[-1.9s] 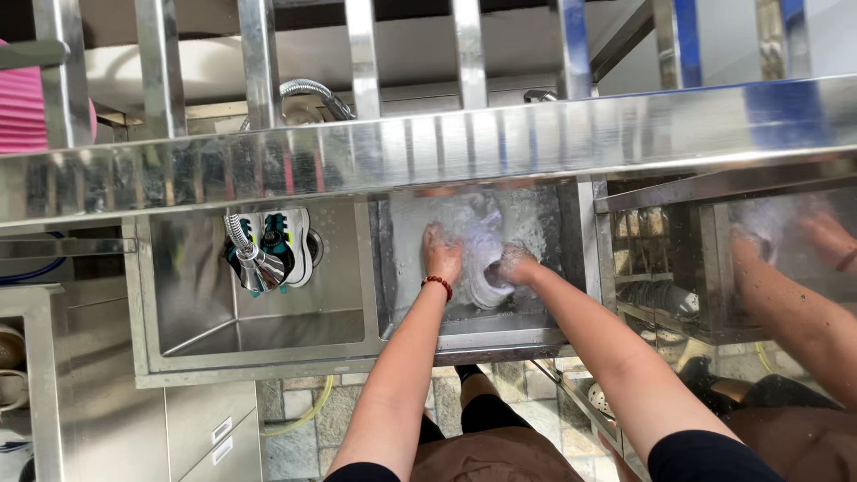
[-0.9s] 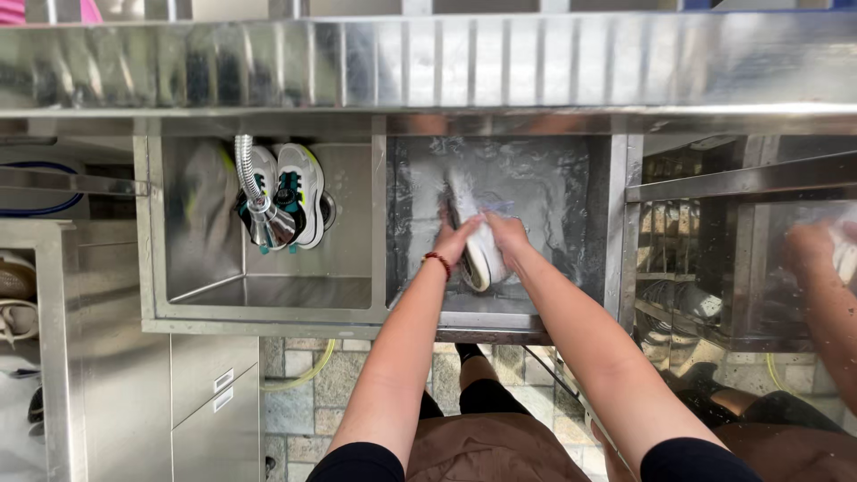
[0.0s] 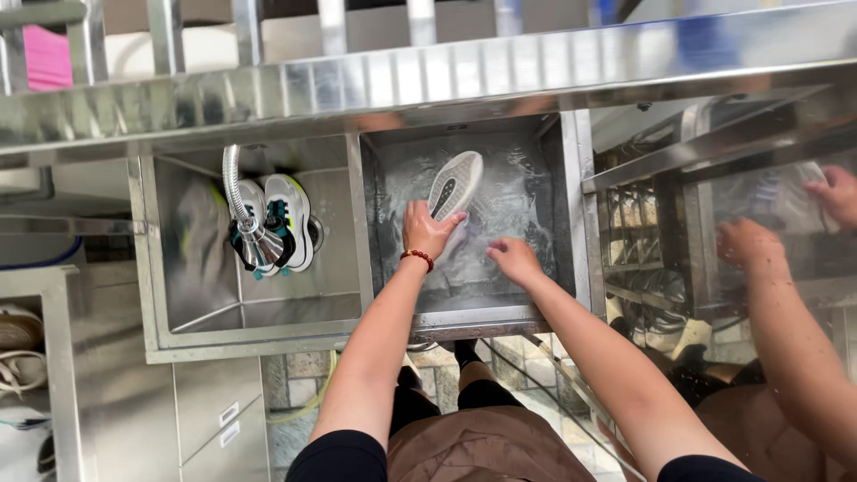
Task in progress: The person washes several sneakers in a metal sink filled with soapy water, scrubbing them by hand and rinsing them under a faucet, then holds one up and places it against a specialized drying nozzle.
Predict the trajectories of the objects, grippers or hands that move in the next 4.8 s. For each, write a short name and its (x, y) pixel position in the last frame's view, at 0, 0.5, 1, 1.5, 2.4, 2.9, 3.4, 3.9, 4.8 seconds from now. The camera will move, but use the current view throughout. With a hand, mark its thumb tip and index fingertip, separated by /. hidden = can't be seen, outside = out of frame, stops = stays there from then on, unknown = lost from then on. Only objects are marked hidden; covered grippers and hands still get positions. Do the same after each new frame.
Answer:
white sneaker with lavender laces: (453, 195) (482, 184) (486, 193) (471, 211) (446, 203) (517, 221) (454, 208) (445, 205) (433, 161)
left hand: (461, 213)/(428, 209) (485, 227)/(446, 179) (491, 257)/(439, 193) (483, 249)/(434, 207) (480, 261)/(403, 220) (531, 301)/(459, 246) (464, 254)/(410, 217) (446, 187)/(424, 196) (425, 151)/(418, 174)
right hand: (486, 251)/(489, 246) (515, 281)/(518, 269) (497, 297)/(501, 282) (503, 287)/(507, 274) (509, 298)/(512, 268) (695, 370)/(634, 311) (554, 341)/(549, 321) outside (812, 89)/(771, 110)

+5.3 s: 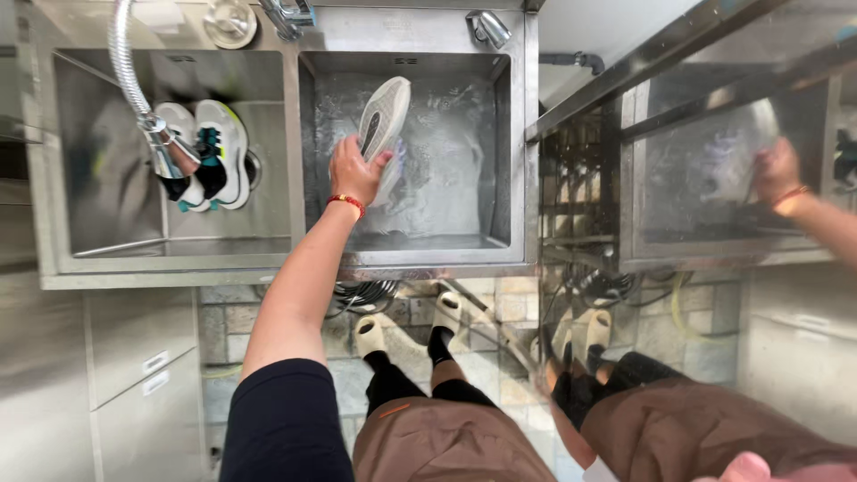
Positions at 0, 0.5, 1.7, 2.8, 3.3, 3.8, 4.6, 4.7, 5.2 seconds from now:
white sneaker with lavender laces: (380, 134) (372, 113) (364, 86) (396, 135) (389, 178) (398, 146) (372, 156) (370, 145) (384, 145)
left hand: (391, 151)/(357, 136) (374, 174)/(329, 91) (357, 162)/(306, 82) (402, 166)/(371, 139) (381, 142)/(376, 164) (397, 141)/(381, 129) (372, 205)/(351, 136) (371, 206)/(344, 134) (393, 190)/(367, 124)

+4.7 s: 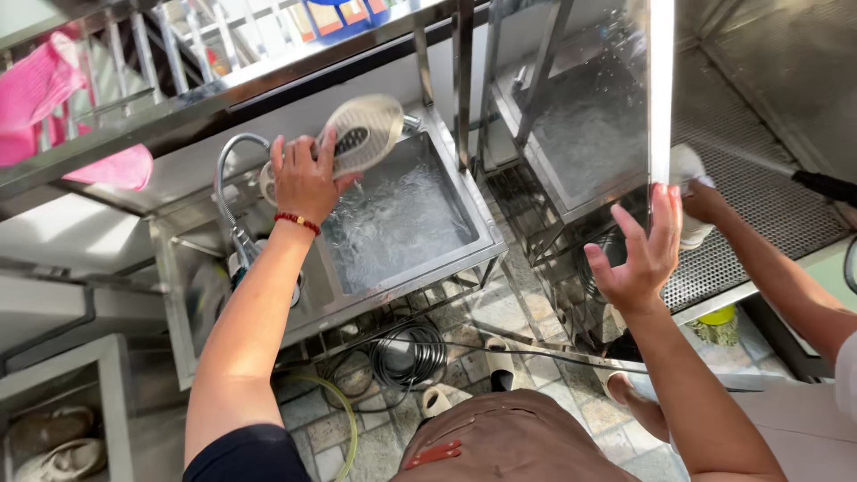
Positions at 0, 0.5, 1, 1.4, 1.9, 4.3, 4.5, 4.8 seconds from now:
white sneaker with lavender laces: (348, 141) (356, 142) (393, 209) (402, 217) (407, 232) (424, 246) stops
left hand: (359, 181)/(334, 134) (371, 173)/(343, 128) (393, 234)/(401, 197) (345, 263)/(333, 231) outside unknown
right hand: (589, 243)/(617, 208) (604, 243)/(627, 206) (439, 280)/(438, 216) (429, 259)/(428, 199) (428, 268)/(426, 215) (446, 285)/(444, 232) stops

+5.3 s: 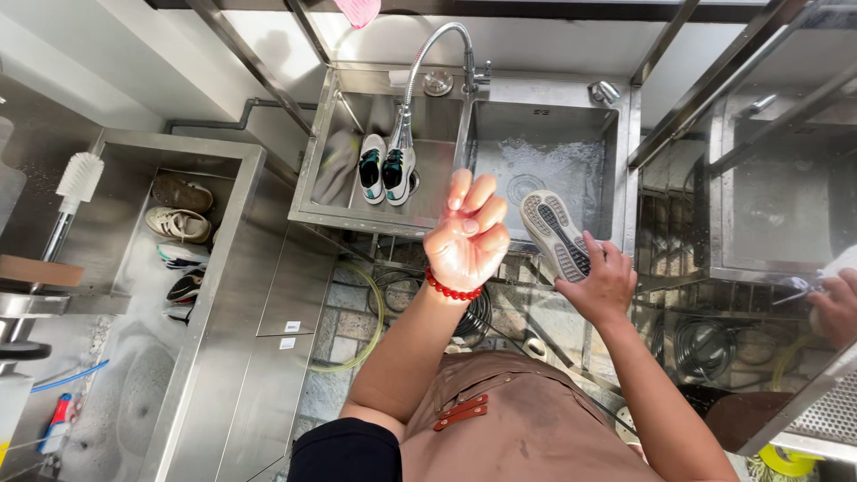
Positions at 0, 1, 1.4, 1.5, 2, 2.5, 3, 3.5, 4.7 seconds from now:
white sneaker with lavender laces: (558, 238) (549, 230) (539, 199) (529, 203) (508, 263) (529, 264) (541, 249) (512, 252) (472, 291)
left hand: (473, 230)/(453, 212) (458, 278)/(432, 262) (373, 378)/(359, 354) (344, 419)/(335, 397) (299, 414)/(293, 394) (407, 333)/(391, 313) (450, 321)/(425, 287) (385, 323)/(365, 290) (319, 352)/(295, 350)
right hand: (560, 284)/(585, 235) (560, 272)/(580, 229) (543, 241)/(561, 208) (538, 240)/(561, 208) (536, 277)/(522, 262) (567, 273)/(528, 254) (584, 251)/(528, 245) (551, 260)/(502, 248) (502, 309)/(476, 293)

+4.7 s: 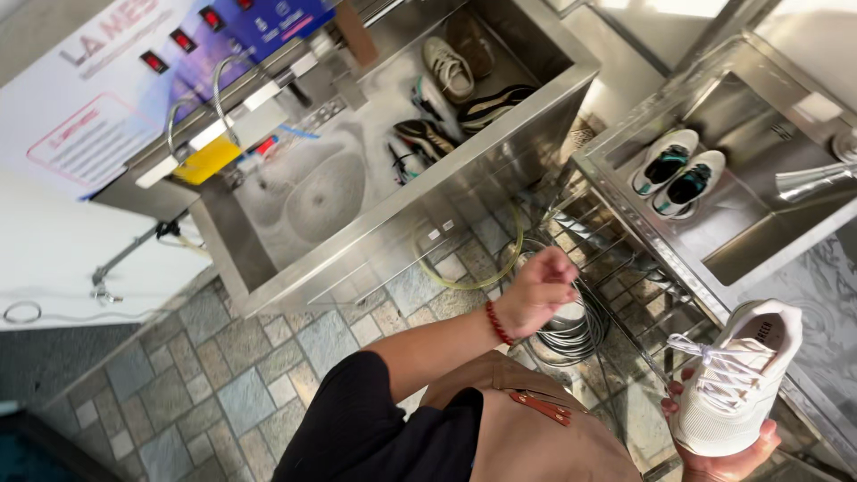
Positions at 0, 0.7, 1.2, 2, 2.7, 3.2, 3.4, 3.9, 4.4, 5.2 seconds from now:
white sneaker with lavender laces: (734, 378) (715, 345) (718, 371) (672, 398) (648, 441) outside outside outside outside outside
left hand: (571, 297)/(555, 277) (467, 273)/(446, 269) (514, 273)/(519, 241) (584, 283)/(568, 286) (657, 401)/(684, 390) outside/(720, 465) outside outside outside outside
right hand: (770, 433)/(725, 378) (762, 381)/(704, 337) (761, 416)/(712, 361) (706, 436)/(674, 397) outside/(665, 447) outside outside outside outside outside

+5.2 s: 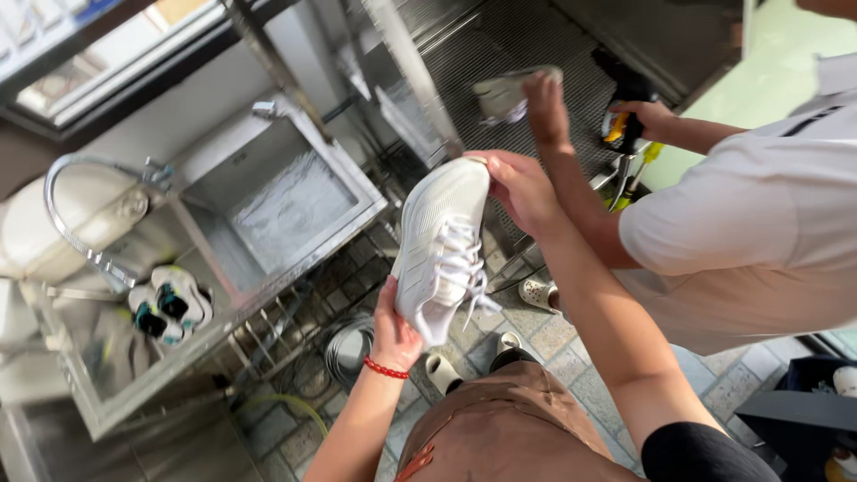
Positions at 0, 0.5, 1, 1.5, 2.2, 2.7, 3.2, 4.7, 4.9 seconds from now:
white sneaker with lavender laces: (442, 249) (488, 200) (537, 165) (513, 166) (511, 146) hidden hidden hidden hidden
left hand: (392, 277)/(423, 263) (453, 237)/(489, 236) (520, 199)/(537, 205) (537, 196)/(516, 210) (569, 230)/(566, 215) (379, 414)/(347, 406) outside (151, 425)/(136, 411) (147, 439)/(134, 426)
right hand: (490, 158)/(465, 157) (509, 112)/(496, 120) (535, 97)/(524, 107) (503, 132)/(497, 121) (540, 165)/(537, 159) (550, 190)/(551, 177) (308, 474)/(280, 469) (162, 413)/(150, 405) (155, 428)/(137, 424)

